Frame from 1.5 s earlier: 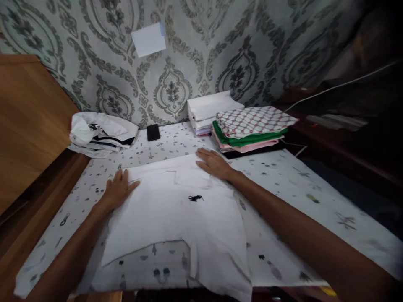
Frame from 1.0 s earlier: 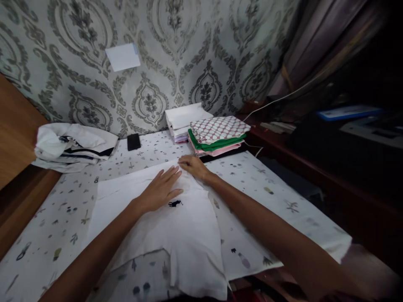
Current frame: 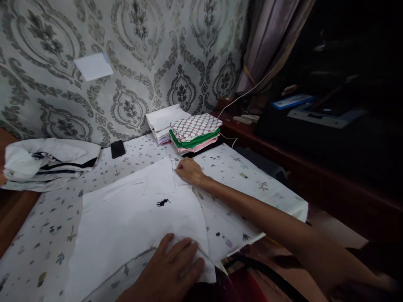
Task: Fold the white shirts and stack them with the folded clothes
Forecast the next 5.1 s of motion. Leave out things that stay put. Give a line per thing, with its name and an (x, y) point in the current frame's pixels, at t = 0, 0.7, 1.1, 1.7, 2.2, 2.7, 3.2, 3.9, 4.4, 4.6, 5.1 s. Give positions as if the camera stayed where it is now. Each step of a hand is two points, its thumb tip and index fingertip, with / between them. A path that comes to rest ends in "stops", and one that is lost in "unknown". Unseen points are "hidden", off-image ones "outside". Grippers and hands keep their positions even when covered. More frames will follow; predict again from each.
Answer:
white polo shirt with small dark logo: (144, 216) (142, 201) (146, 197) (146, 195) (144, 199) (136, 202) (135, 202) (136, 199) (139, 198) (136, 200) (135, 198)
left hand: (194, 276)/(201, 263) (159, 194)/(159, 195) (153, 174)/(149, 176) (157, 174)/(154, 178) (146, 176)/(144, 174) (100, 245)/(102, 234) (82, 236)/(83, 237) (88, 231)/(86, 228) (140, 195)/(145, 187) (159, 185)/(163, 178) (171, 201)/(171, 182)
right hand: (177, 170)/(179, 171) (175, 169)/(175, 179) (185, 187)/(180, 182) (194, 196)/(194, 195) (183, 179)/(187, 183) (153, 179)/(150, 175) (155, 176)/(154, 173) (159, 169)/(156, 162) (175, 160)/(168, 157) (182, 175)/(181, 174) (195, 195)/(189, 192)

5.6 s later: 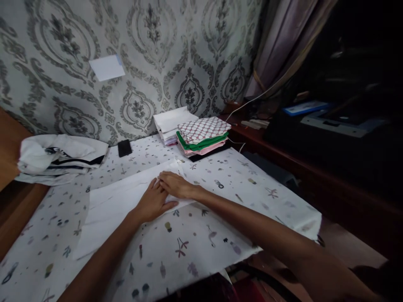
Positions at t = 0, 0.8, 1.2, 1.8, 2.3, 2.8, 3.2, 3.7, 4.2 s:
white polo shirt with small dark logo: (132, 198) (138, 199) (138, 200) (136, 201) (140, 199) (141, 197) (143, 194) (150, 190) (155, 188)
left hand: (177, 202)/(175, 186) (123, 229)/(126, 205) (94, 204)/(99, 202) (94, 197)/(102, 190) (103, 191)/(107, 182) (92, 192)/(93, 189) (90, 189)/(86, 189) (138, 167)/(133, 168) (136, 170)/(134, 172)
right hand: (160, 182)/(155, 182) (155, 186)/(154, 175) (155, 186)/(153, 175) (150, 189)/(148, 180) (152, 175)/(155, 167) (76, 267)/(81, 254) (88, 242)/(86, 241) (143, 214)/(144, 211) (144, 204)/(147, 205)

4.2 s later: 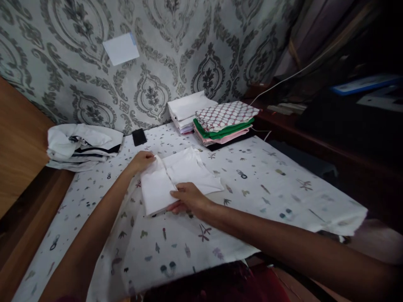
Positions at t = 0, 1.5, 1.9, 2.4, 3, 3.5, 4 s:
white polo shirt with small dark logo: (176, 177) (172, 179) (173, 176) (174, 177) (171, 183) stops
left hand: (156, 159)/(154, 161) (154, 160)/(156, 157) (157, 156)/(158, 158) (160, 157)/(161, 159) (154, 161)/(154, 162) (147, 158)/(148, 161) (154, 167)/(155, 163)
right hand: (167, 192)/(171, 193) (175, 185)/(172, 175) (174, 193)/(168, 182) (174, 193)/(170, 186) (157, 161)/(162, 158) (159, 162)/(158, 155) (160, 160)/(156, 158)

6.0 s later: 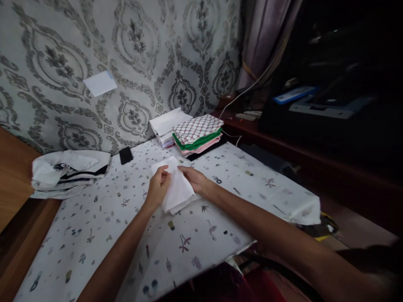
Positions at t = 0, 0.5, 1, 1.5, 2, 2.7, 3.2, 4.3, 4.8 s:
white polo shirt with small dark logo: (175, 185) (177, 177) (175, 179) (171, 179) (173, 181) (173, 185) (175, 186) (195, 123) (192, 125)
left hand: (174, 173)/(170, 167) (187, 189)/(180, 174) (181, 205)/(182, 197) (169, 178)/(172, 170) (177, 161)/(177, 157) (176, 203)/(169, 187) (167, 192)/(157, 191) (182, 122)/(179, 123) (125, 165)/(126, 157)
right hand: (175, 167)/(170, 167) (178, 170)/(174, 158) (183, 166)/(177, 156) (168, 190)/(169, 174) (165, 196)/(167, 177) (175, 169)/(170, 163) (171, 168)/(168, 164) (210, 118)/(209, 110) unknown

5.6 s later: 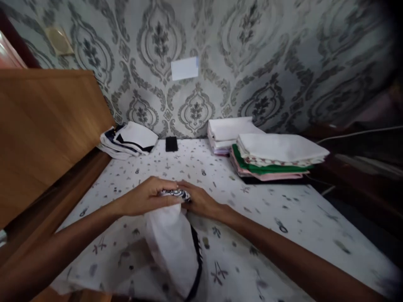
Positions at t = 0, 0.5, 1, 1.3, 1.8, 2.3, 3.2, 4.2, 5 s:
white shirt with black lettering: (173, 239) (175, 149) (178, 189) (180, 188) (189, 196) (186, 208) (182, 202) (183, 199) (179, 207)
left hand: (182, 200)/(174, 208) (119, 162)/(126, 157) (149, 185)/(149, 187) (163, 176)/(166, 178) (163, 166)/(171, 156) (141, 198)/(143, 196) (143, 151)/(141, 153) (134, 201)/(142, 187) (115, 221)/(125, 217)
right hand: (181, 203)/(174, 193) (228, 147)/(213, 139) (216, 188)/(211, 184) (200, 180)/(201, 173) (224, 248)/(226, 248) (214, 190)/(207, 184) (210, 141)/(212, 140) (236, 279)/(223, 238) (240, 249)/(246, 262)

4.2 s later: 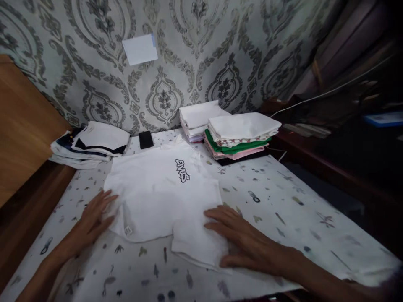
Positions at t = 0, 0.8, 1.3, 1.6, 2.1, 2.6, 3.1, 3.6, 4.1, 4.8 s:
white shirt with black lettering: (164, 197) (161, 208) (165, 211) (161, 206) (164, 204) (164, 209) (163, 207) (162, 207) (153, 206) (157, 210)
left hand: (109, 216)/(116, 197) (88, 246)/(101, 236) (185, 162)/(188, 164) (195, 153)/(199, 154) (198, 155)/(199, 152) (192, 167)/(192, 160) (129, 167)/(126, 160) (153, 185)/(151, 174) (118, 198)/(111, 185) (108, 219)/(109, 204)
right hand: (223, 262)/(207, 227) (223, 236)/(230, 244) (195, 211)/(190, 204) (197, 210)/(190, 198) (195, 209)/(189, 196) (196, 189)/(186, 186) (177, 160)/(180, 151) (159, 183)/(158, 172) (176, 187)/(177, 174) (196, 188)/(190, 183)

